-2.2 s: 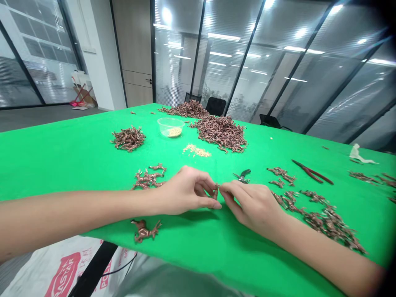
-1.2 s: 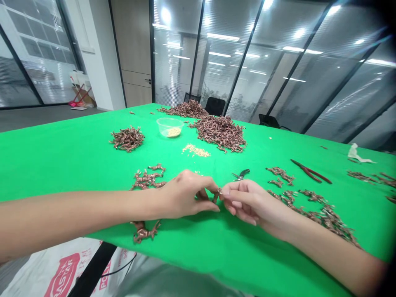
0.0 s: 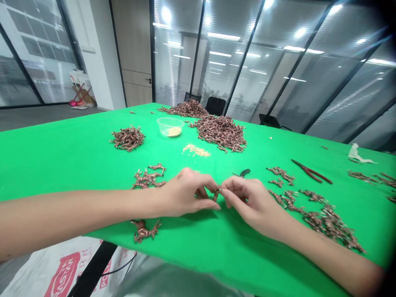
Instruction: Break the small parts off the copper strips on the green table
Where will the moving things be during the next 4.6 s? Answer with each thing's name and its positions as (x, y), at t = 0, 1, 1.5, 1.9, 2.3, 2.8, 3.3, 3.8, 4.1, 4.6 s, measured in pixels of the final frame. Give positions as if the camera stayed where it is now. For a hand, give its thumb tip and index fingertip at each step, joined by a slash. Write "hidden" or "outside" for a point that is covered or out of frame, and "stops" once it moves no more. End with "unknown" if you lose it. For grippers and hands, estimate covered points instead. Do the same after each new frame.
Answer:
small copper-brown deer-shaped piece: (216, 195) (212, 186) (207, 181) (206, 181) (206, 182) (211, 185) (215, 187) (213, 195) (215, 196) (216, 197)
left hand: (220, 212)/(217, 196) (217, 201)/(213, 187) (214, 194)/(208, 181) (212, 194)/(206, 182) (211, 193)/(205, 182) (218, 201)/(213, 186) (217, 199)/(218, 189) (213, 192)/(216, 193) stops
right hand: (220, 192)/(223, 200) (229, 201)/(221, 201) (216, 240)/(214, 227) (213, 272)/(210, 267) (213, 271)/(218, 290) (221, 191)/(220, 198) stops

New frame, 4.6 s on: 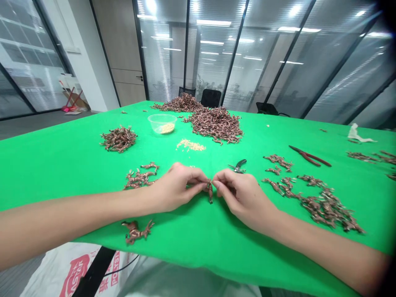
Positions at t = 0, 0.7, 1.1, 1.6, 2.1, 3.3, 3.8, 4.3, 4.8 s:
small copper-brown deer-shaped piece: (210, 191) (214, 191) (214, 188) (213, 185) (211, 180) (210, 178) (212, 180) (212, 180) (212, 190)
left hand: (207, 188)/(211, 189) (212, 188)/(213, 189) (215, 185)/(218, 184) (221, 200)/(221, 186) (220, 197)/(218, 184) (217, 194)/(212, 183) (218, 196)/(216, 188) (218, 194)/(216, 189) (217, 205)/(217, 192)
right hand: (216, 183)/(215, 191) (213, 182)/(215, 191) (215, 178)/(216, 186) (217, 179)/(217, 185) (219, 184)/(213, 182) (222, 179)/(216, 176) (224, 189)/(214, 185) (226, 190)/(214, 186) (217, 185)/(218, 191)

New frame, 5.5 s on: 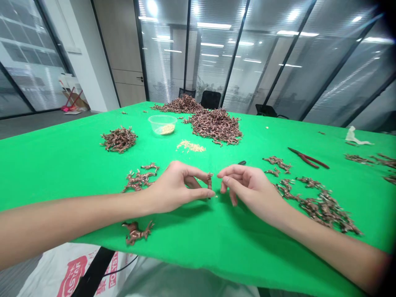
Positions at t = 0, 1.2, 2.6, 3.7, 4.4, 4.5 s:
right hand: (221, 178)/(219, 180) (213, 265)/(210, 267) (218, 191)/(219, 192) (220, 183)/(218, 179) stops

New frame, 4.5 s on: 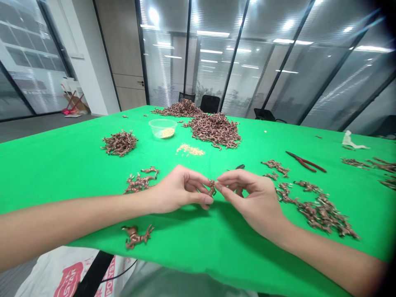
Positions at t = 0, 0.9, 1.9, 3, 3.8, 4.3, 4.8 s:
small copper-brown deer-shaped piece: (212, 189) (210, 189) (209, 187) (210, 198) (208, 191) stops
left hand: (215, 205)/(216, 191) (215, 205)/(217, 193) (215, 203)/(213, 193) (213, 214)/(214, 201) (217, 209)/(214, 198) (214, 212)/(213, 202) (215, 208)/(214, 195)
right hand: (219, 186)/(218, 186) (219, 187)/(216, 184) (218, 188)/(215, 191) (212, 197)/(226, 212) (219, 191)/(216, 192) (210, 194)/(217, 204) (221, 187)/(218, 187)

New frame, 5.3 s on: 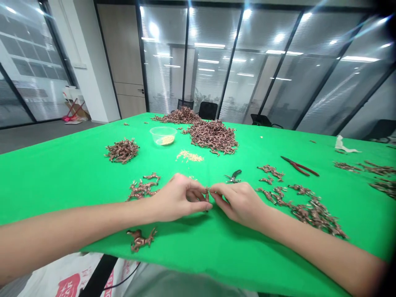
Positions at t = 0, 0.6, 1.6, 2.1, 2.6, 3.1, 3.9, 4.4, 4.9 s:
right hand: (215, 195)/(211, 196) (210, 201)/(222, 214) (212, 195)/(211, 200) (210, 194)/(213, 202) (216, 196)/(213, 198) (215, 195)/(213, 198) (208, 194)/(216, 207) (217, 192)/(214, 190) (217, 192)/(213, 194)

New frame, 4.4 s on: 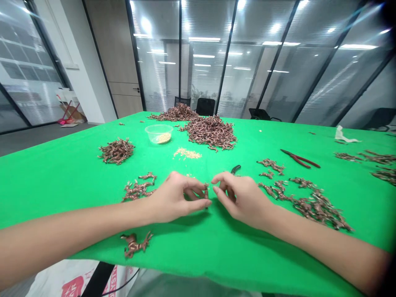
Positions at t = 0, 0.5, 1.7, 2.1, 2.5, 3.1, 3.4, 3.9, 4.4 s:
right hand: (215, 189)/(213, 188) (216, 190)/(212, 191) (209, 198)/(216, 205) (209, 191)/(213, 200) (215, 191)/(212, 192) (212, 194)/(211, 198) (209, 200)/(217, 208) (214, 194)/(213, 195) (215, 194)/(216, 199)

